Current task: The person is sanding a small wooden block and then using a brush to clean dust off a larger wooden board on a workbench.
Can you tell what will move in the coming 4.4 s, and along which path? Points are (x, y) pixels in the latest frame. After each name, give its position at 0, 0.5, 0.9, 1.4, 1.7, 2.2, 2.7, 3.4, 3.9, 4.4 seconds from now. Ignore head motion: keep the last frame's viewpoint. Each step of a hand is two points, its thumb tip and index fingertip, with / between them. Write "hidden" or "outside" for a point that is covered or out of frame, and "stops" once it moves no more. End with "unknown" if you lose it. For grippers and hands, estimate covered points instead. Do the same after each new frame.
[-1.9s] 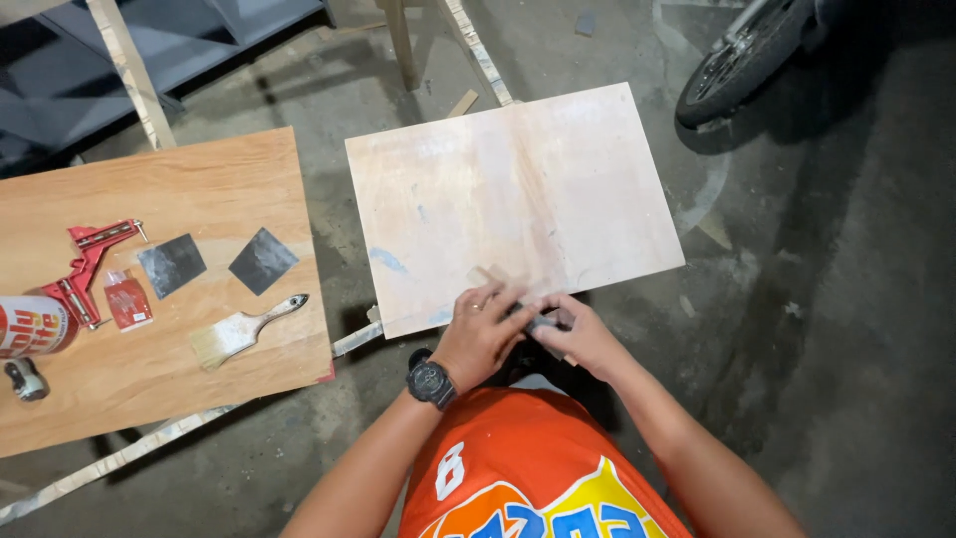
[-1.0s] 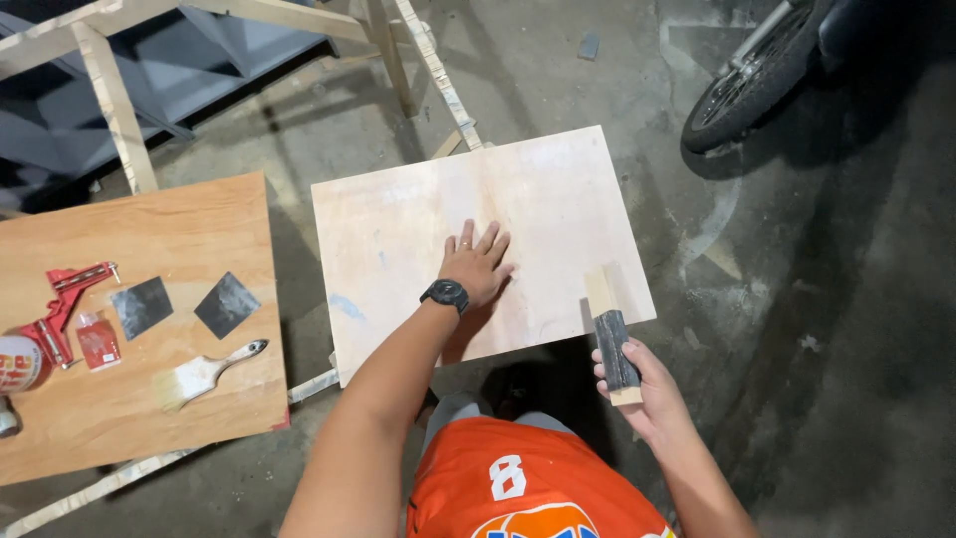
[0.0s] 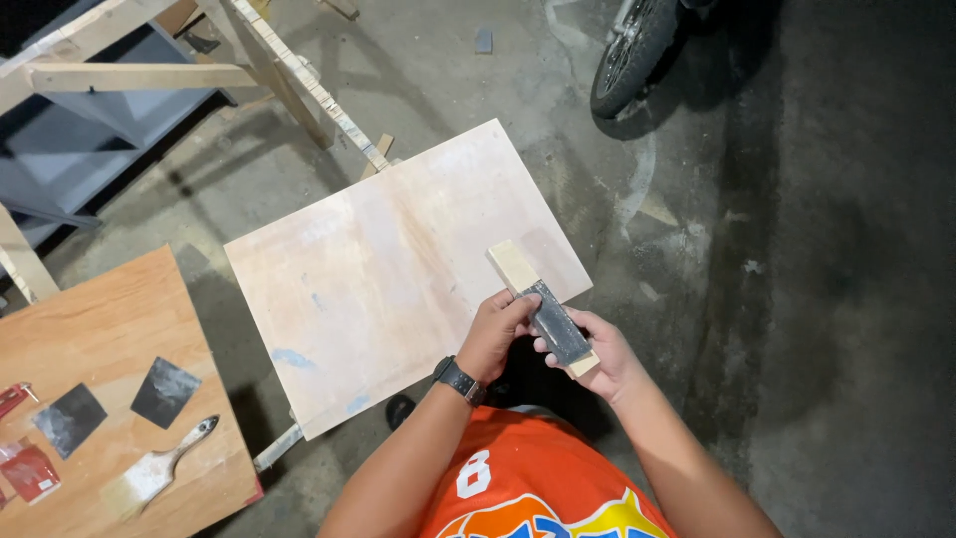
wooden block wrapped in dark sandpaper: (542, 308) (487, 323) (481, 355) (401, 342) (406, 332) (386, 256) (409, 329) (411, 301) (407, 356) (382, 343)
left hand: (541, 299)/(542, 301) (486, 316)/(479, 321) (473, 355)/(469, 354) (364, 368)/(360, 340) (373, 404)/(337, 352) (372, 404)/(331, 346) (369, 404)/(321, 337) (357, 410)/(316, 339) stops
right hand: (562, 312)/(544, 309) (499, 339)/(488, 334) (484, 379)/(490, 359) (406, 369)/(408, 338) (410, 359)/(402, 336) (397, 276)/(386, 261) (427, 351)/(411, 339) (414, 325)/(409, 311) (411, 383)/(403, 364) (380, 370)/(371, 350)

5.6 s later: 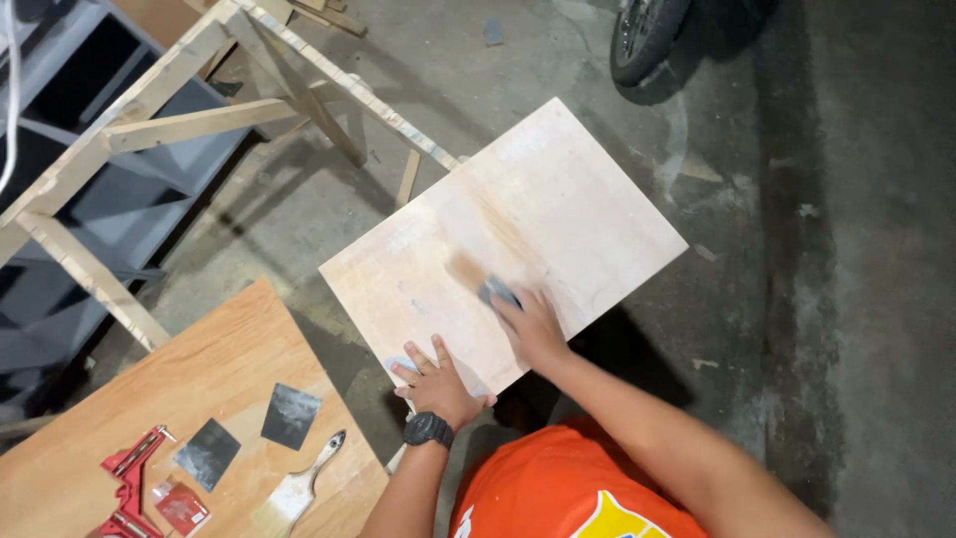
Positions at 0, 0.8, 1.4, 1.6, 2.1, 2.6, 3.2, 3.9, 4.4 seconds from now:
wooden block wrapped in dark sandpaper: (491, 290) (509, 329) (517, 341) (494, 276) (515, 335) (526, 330) (551, 315) (568, 317) (549, 294)
right hand: (502, 315)/(487, 296) (518, 359)/(512, 342) (533, 370)/(523, 353) (509, 304)/(498, 289) (529, 363)/(518, 350) (533, 361)/(528, 342) (551, 347)/(551, 327) (568, 349)/(568, 331) (548, 323)/(549, 305)

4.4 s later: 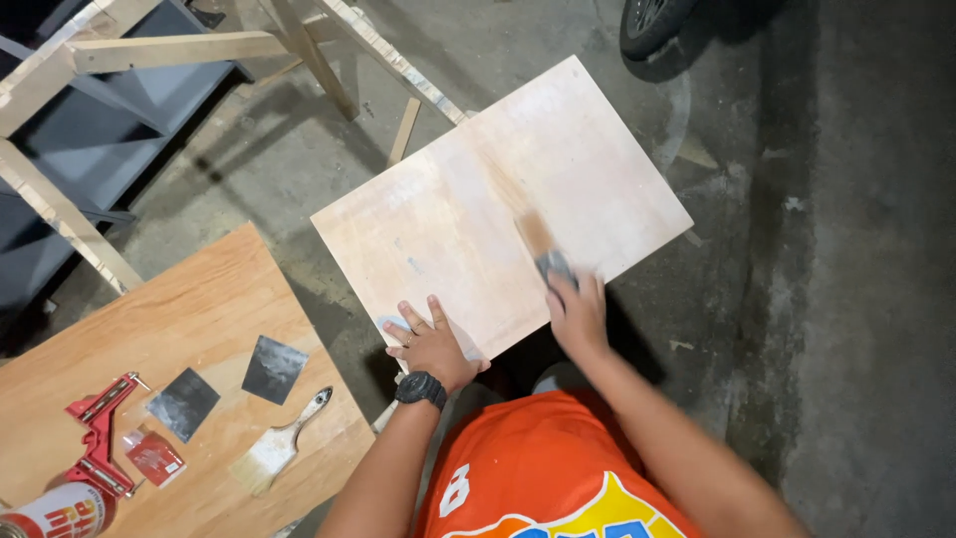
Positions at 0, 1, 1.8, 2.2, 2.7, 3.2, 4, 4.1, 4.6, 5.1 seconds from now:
wooden block wrapped in dark sandpaper: (550, 263) (517, 211) (558, 206) (573, 223) (569, 279) (549, 260) (526, 275) (505, 232) (492, 274) (435, 196)
right hand: (546, 292)/(549, 274) (519, 237)/(520, 226) (558, 238)/(562, 223) (572, 246)/(576, 236) (576, 309)/(574, 294) (556, 290)/(554, 274) (539, 304)/(533, 288) (520, 256)/(514, 244) (510, 302)/(500, 288) (460, 223)/(451, 209)

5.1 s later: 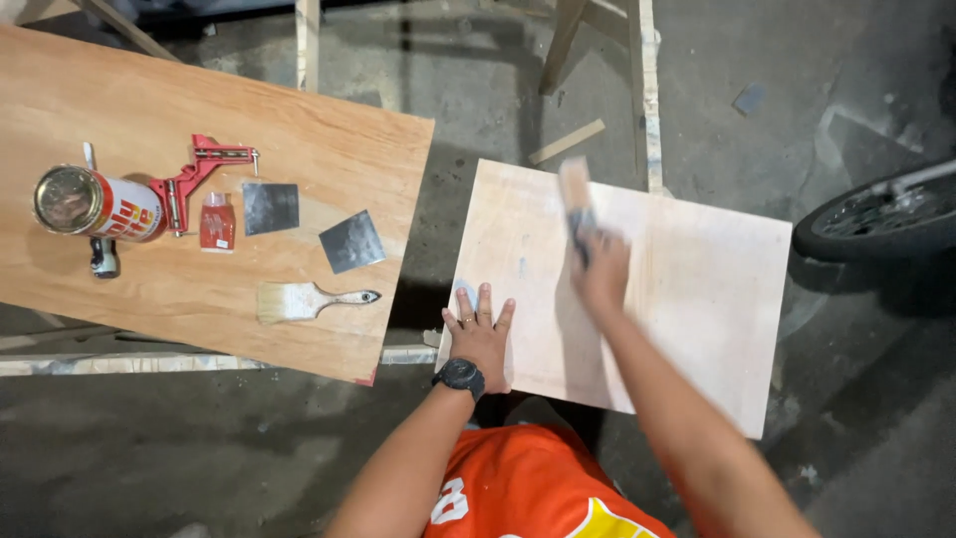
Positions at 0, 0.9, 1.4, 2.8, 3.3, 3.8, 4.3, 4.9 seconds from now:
wooden block wrapped in dark sandpaper: (580, 217) (534, 314) (547, 262) (559, 319) (624, 180) (579, 306) (558, 310) (596, 181)
left hand: (506, 393)/(509, 302) (507, 391)/(494, 297) (508, 389)/(485, 296) stops
right hand: (578, 254)/(581, 237) (540, 348)/(539, 333) (545, 295)/(549, 281) (562, 358)/(558, 334) (611, 213)/(618, 193) (576, 338)/(578, 319) (556, 345)/(554, 318) (587, 213)/(593, 192)

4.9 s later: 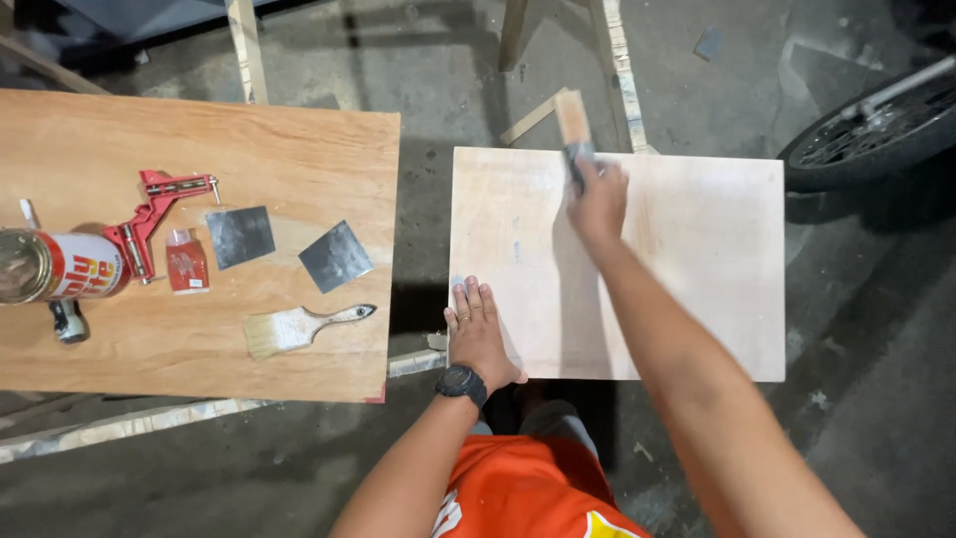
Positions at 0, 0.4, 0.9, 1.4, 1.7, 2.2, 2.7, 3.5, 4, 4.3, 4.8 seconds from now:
wooden block wrapped in dark sandpaper: (578, 149) (548, 315) (542, 228) (547, 155) (529, 258) (549, 139) (527, 320) (531, 310) (538, 251) (533, 308) (535, 260)
left hand: (524, 382)/(482, 289) (525, 380)/(484, 289) (525, 380)/(483, 288) (523, 382)/(482, 286) (501, 367)/(475, 290) (498, 370)/(461, 290) (505, 372)/(446, 288) stops
right hand: (575, 184)/(577, 162) (551, 352)/(546, 327) (546, 264)/(543, 242) (552, 191)/(548, 169) (530, 292)/(526, 271) (547, 175)/(548, 151) (528, 354)/(525, 333) (529, 345)/(528, 323) (538, 290)/(539, 266) (535, 342)/(529, 318) (533, 300)/(533, 275)

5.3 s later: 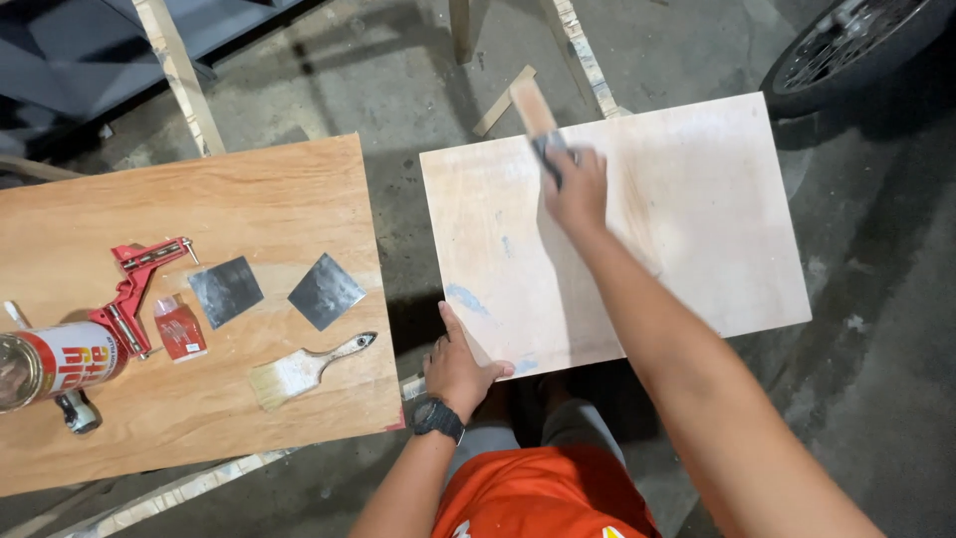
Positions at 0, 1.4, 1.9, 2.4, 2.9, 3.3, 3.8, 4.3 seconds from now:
wooden block wrapped in dark sandpaper: (545, 138) (577, 296) (581, 194) (614, 172) (629, 300) (629, 183) (599, 340) (563, 254)
left hand: (514, 372)/(437, 306) (514, 372)/(438, 305) (536, 359)/(486, 289) (588, 352)/(564, 302) (583, 364)/(563, 312) (568, 370)/(560, 319) (498, 386)/(478, 332) (498, 378)/(475, 330)
right hand: (550, 177)/(548, 153) (579, 336)/(577, 315) (581, 236)/(584, 215) (611, 206)/(616, 188) (626, 341)/(630, 319) (622, 217)/(628, 199) (594, 387)/(600, 366) (557, 298)/(565, 277)

